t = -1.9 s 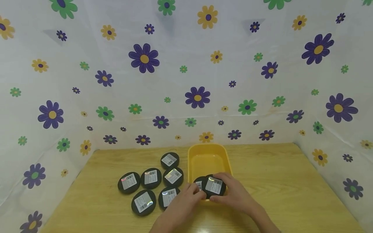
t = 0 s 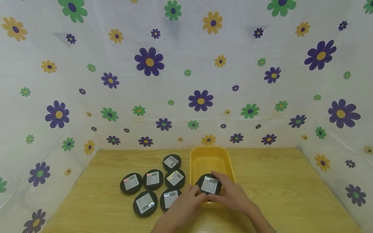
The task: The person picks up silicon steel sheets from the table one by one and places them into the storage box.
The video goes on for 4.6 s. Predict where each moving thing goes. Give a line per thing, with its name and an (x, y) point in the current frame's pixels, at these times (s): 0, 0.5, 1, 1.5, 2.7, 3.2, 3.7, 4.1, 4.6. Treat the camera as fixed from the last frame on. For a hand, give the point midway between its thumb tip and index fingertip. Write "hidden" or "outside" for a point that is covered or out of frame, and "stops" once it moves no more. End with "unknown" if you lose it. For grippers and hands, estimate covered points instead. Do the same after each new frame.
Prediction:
right hand: (202, 179) (203, 183) (203, 183) (203, 184) (203, 182) (204, 182) (203, 181) (203, 182) (213, 187)

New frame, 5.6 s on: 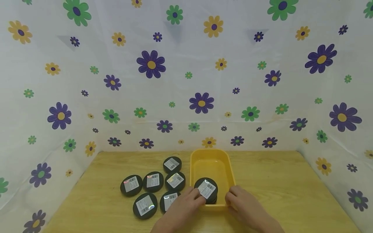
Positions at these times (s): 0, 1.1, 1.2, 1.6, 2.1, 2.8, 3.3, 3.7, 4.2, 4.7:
black round disc with barcode label: (131, 185) (131, 185) (131, 185) (131, 185) (131, 185) (131, 185) (131, 185) (132, 184) (129, 183) (140, 161)
left hand: (196, 199) (197, 199) (196, 198) (178, 185) (139, 177) (130, 179) (131, 178) (133, 178) (131, 177) (139, 158)

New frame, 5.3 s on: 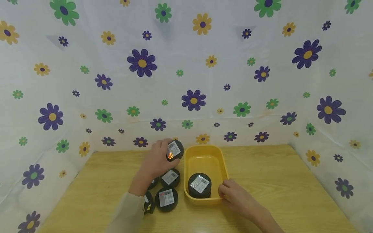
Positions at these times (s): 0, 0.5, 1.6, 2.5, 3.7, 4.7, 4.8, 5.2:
black round disc with barcode label: (174, 150) (191, 154) (197, 161) stops
left hand: (170, 148) (187, 151) (193, 161) (192, 158) (153, 169) (143, 181) stops

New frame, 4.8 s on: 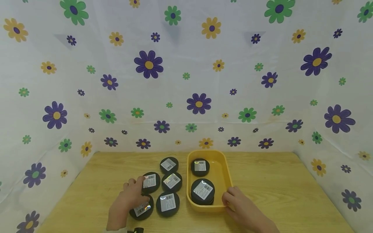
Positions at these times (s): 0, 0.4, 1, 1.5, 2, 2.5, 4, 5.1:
black round disc with barcode label: (142, 206) (142, 206) (142, 206) (142, 206) (142, 207) (141, 207) (177, 161) (199, 156)
left hand: (144, 184) (145, 184) (147, 187) (149, 192) (149, 197) (147, 195) (178, 157) (198, 154)

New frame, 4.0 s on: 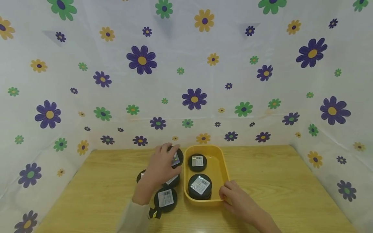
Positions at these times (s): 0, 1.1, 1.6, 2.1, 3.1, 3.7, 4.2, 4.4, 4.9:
black round disc with barcode label: (173, 157) (195, 152) (197, 159) stops
left hand: (175, 153) (194, 150) (197, 154) (198, 154) (198, 156) (197, 157) (197, 158) (196, 156) (179, 152)

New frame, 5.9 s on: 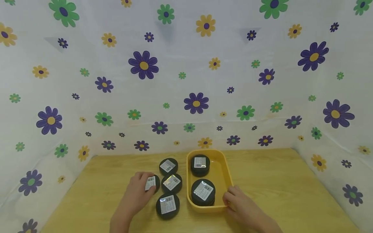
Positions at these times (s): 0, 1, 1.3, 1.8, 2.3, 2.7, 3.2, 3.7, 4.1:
left hand: (150, 177) (144, 184) (152, 187) (161, 190) (164, 192) (168, 195) (170, 199) (173, 198) (170, 196)

